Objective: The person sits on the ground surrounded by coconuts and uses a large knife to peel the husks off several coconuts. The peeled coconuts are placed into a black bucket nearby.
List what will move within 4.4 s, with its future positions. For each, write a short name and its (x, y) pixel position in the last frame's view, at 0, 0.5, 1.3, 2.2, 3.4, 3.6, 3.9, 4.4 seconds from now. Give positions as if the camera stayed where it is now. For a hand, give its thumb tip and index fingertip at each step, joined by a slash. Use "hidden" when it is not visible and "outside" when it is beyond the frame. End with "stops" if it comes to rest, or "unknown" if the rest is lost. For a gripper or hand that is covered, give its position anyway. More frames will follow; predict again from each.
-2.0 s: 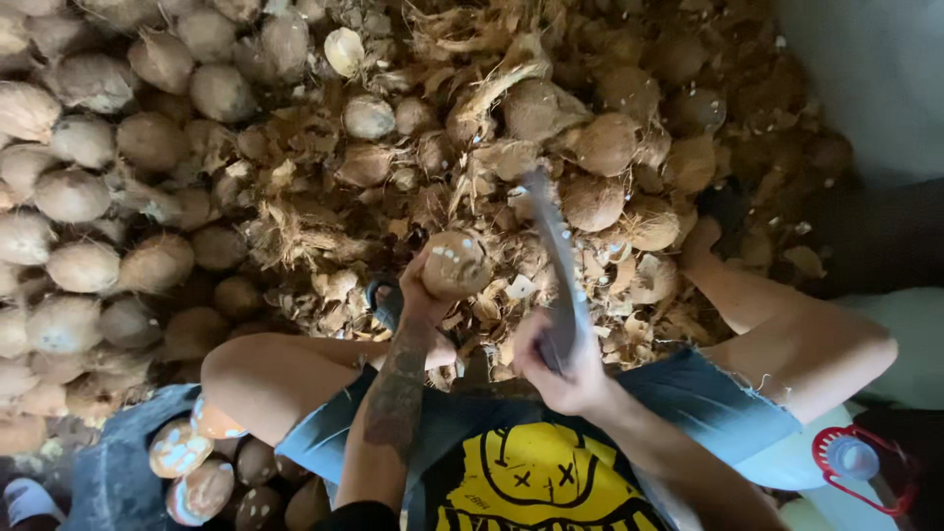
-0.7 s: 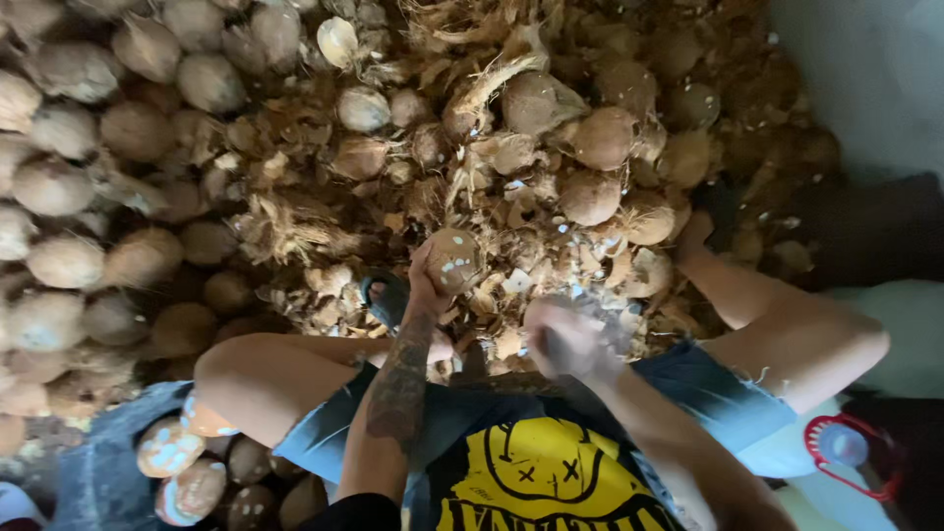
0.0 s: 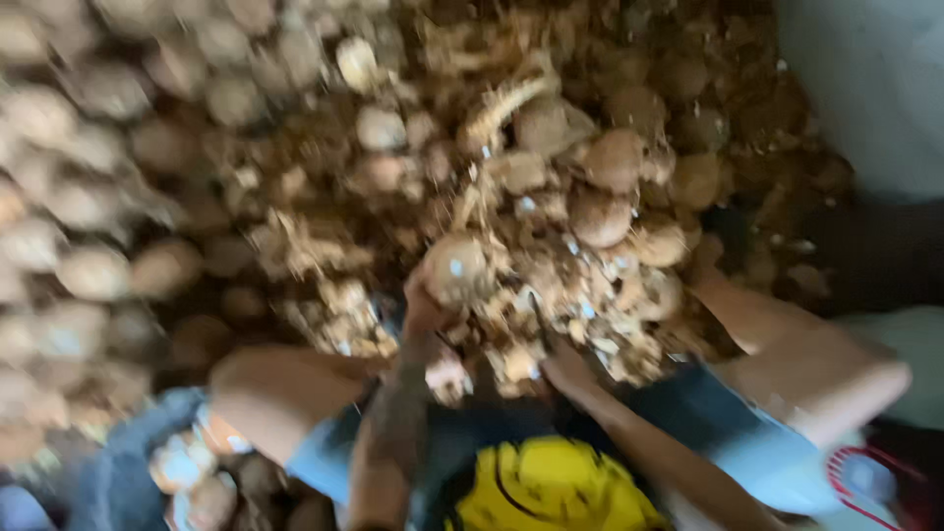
curved machete knife: (540, 317) (548, 304) (565, 276) (498, 299) (509, 314) (552, 267) (508, 296) (582, 360)
left hand: (427, 261)/(453, 244) (435, 266)/(450, 259) (420, 258)/(445, 255) (427, 258)/(453, 263) (429, 255)/(455, 255) (414, 257)/(444, 248) (439, 259)/(460, 258) (452, 242)/(470, 255)
right hand: (520, 351)/(536, 360) (540, 358)/(547, 366) (543, 354)/(551, 383) (528, 364)/(528, 374) (523, 357)/(528, 345) (547, 348)/(553, 372) (535, 359)/(534, 344) (532, 363)/(543, 371)

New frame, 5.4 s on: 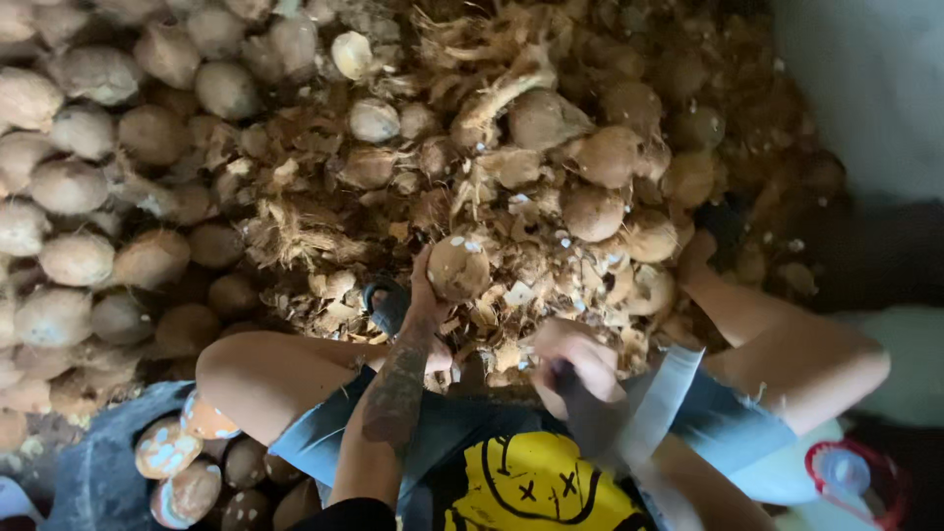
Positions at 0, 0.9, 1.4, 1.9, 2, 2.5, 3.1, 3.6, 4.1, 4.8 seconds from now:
curved machete knife: (631, 420) (581, 307) (572, 307) (543, 278) (623, 332) (555, 289) (604, 303) (598, 310) (526, 291) (505, 292)
left hand: (427, 247)/(456, 251) (436, 258)/(467, 259) (419, 241)/(448, 243) (403, 246)/(434, 237) (414, 248)/(444, 249) (409, 254)/(438, 252) (422, 254)/(446, 249) (439, 249)/(455, 254) (454, 251)/(463, 262) (455, 250)/(467, 261)
right hand: (547, 376)/(530, 361) (537, 363)/(539, 367) (537, 358)/(542, 367) (565, 352)/(553, 336) (577, 357)/(566, 338) (529, 367)/(536, 369) (522, 354)/(529, 356) (539, 356)/(536, 351) (535, 358)/(542, 358) (537, 358)/(548, 364)

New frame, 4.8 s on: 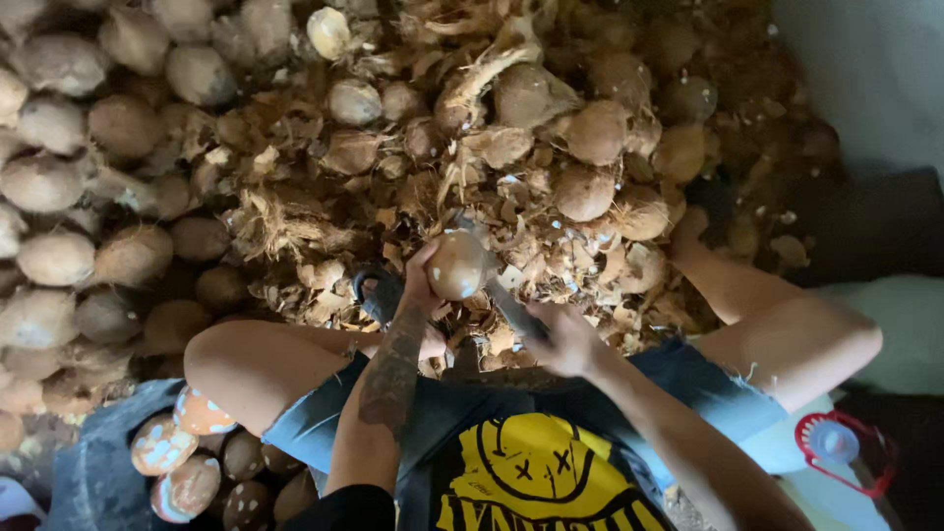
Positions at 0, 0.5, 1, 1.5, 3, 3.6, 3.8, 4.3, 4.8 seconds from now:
curved machete knife: (496, 280) (631, 281) (522, 254) (502, 269) (519, 294) (514, 276) (588, 289) (515, 271) (537, 240)
peeled coconut with white spots: (457, 265) (460, 276) (444, 252) (437, 255) (440, 256) (436, 270) (443, 268) (450, 261) (430, 243)
left hand: (443, 239)/(456, 249) (434, 249)/(460, 252) (409, 236)/(442, 236) (408, 231)/(438, 231) (393, 242)/(425, 231) (394, 253)/(435, 245) (418, 245)/(429, 258) (411, 248)/(438, 235) (395, 223)/(440, 221)
right hand: (528, 346)/(540, 351) (543, 374)/(555, 388) (540, 335)/(542, 342) (521, 348)/(526, 359) (512, 346)/(517, 354) (523, 348)/(531, 353) (529, 356)/(528, 362) (521, 345)/(528, 351) (527, 325)/(542, 316)

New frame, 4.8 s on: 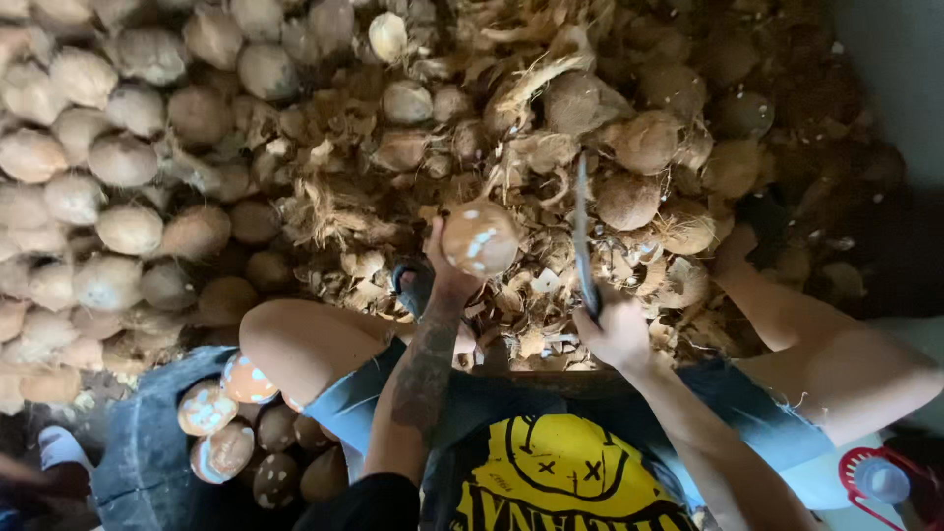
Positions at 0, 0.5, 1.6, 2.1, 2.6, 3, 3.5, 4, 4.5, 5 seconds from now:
curved machete knife: (583, 243) (540, 279) (511, 304) (558, 265) (557, 289) (549, 297) (609, 107) (598, 122) stops
peeled coconut with white spots: (479, 239) (493, 250) (500, 276) (486, 253) (484, 263) (470, 257) (477, 258) (475, 215) (270, 133) (157, 412)
left hand: (447, 218)/(490, 218) (473, 218)/(490, 242) (485, 251)/(493, 282) (455, 227)/(491, 227) (458, 236)/(481, 240) (442, 239)/(463, 241) (451, 237)/(470, 242) (449, 191)/(465, 201) (217, 114)/(258, 104) (66, 474)/(135, 408)
right hand: (568, 327)/(583, 320) (559, 350)/(570, 332) (558, 364)/(569, 348) (568, 344)/(571, 334) (561, 347)/(569, 352) (550, 343)/(558, 347) (600, 151)/(618, 143) (596, 152)/(608, 147) (285, 150)/(281, 119) (178, 373)/(171, 371)

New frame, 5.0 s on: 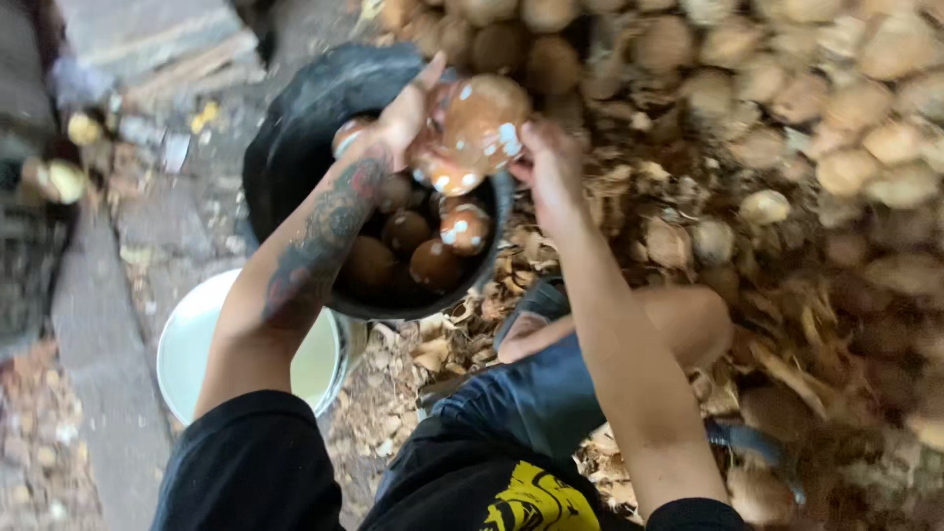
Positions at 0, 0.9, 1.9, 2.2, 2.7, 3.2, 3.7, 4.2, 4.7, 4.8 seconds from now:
peeled coconut with white spots: (484, 122) (413, 184) stops
brown coconut with husk tuft: hidden hidden hidden hidden hidden hidden hidden (631, 435) (614, 438) (608, 441)
left hand: (441, 63)/(483, 98) (376, 82)/(412, 114) (899, 394)/(828, 375) (695, 328)/(671, 320) (675, 350)/(678, 346) (580, 342)/(587, 341) (603, 345)/(598, 335) (617, 356)/(613, 348) (619, 346)/(614, 339) (625, 350)/(616, 348)
right hand: (526, 136)/(523, 125) (471, 161)/(465, 166) (782, 480)/(777, 471) (640, 402)/(657, 399) (570, 319)/(577, 312) (624, 410)/(635, 410) (596, 420)/(620, 409) (597, 436)/(619, 415) (585, 428)/(620, 420) (583, 435)/(618, 423)

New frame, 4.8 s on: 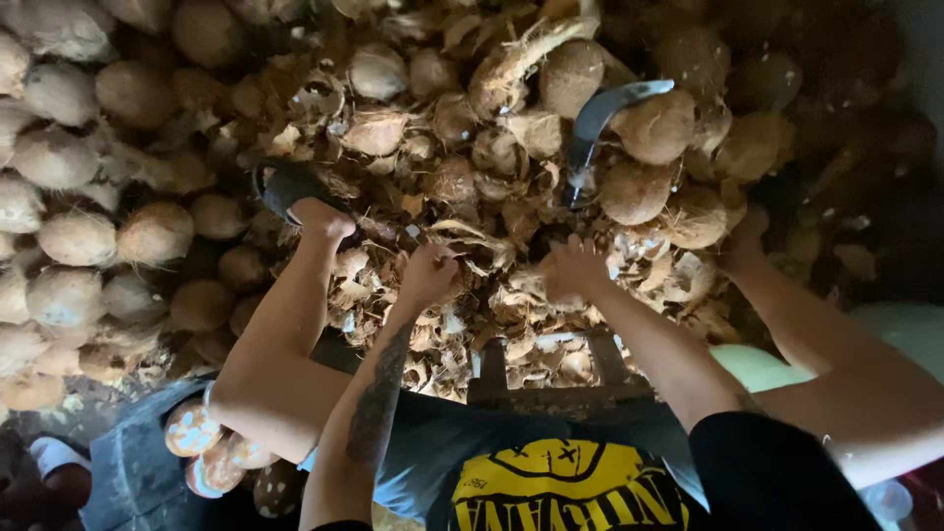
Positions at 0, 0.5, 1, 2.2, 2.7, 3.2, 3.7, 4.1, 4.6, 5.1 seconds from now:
curved machete knife: (594, 117) (594, 117) (603, 114) (545, 309) (535, 302) (620, 263) (589, 245) (609, 165) (670, 38) (601, 66)
brown coconut with husk tuft: (563, 276) (570, 270) (474, 259) (478, 283) (477, 279) (526, 344) (506, 372) (504, 312) (458, 274) (441, 266)
left hand: (454, 261)/(451, 271) (484, 276)/(472, 251) (436, 241)/(464, 234) (444, 252)/(480, 264) (440, 259)/(473, 261) (508, 303)/(530, 298) (512, 391)/(556, 323) (503, 359)/(523, 264) (437, 265)/(467, 254) (418, 274)/(459, 253)
right hand: (548, 305)/(552, 253) (551, 281)/(571, 251) (556, 178)/(594, 163) (554, 350)/(576, 365) (550, 355)/(561, 357) (558, 349)/(577, 332) (531, 365)/(552, 351) (538, 290)/(562, 293) (587, 114)/(614, 112) (552, 163)/(578, 152)

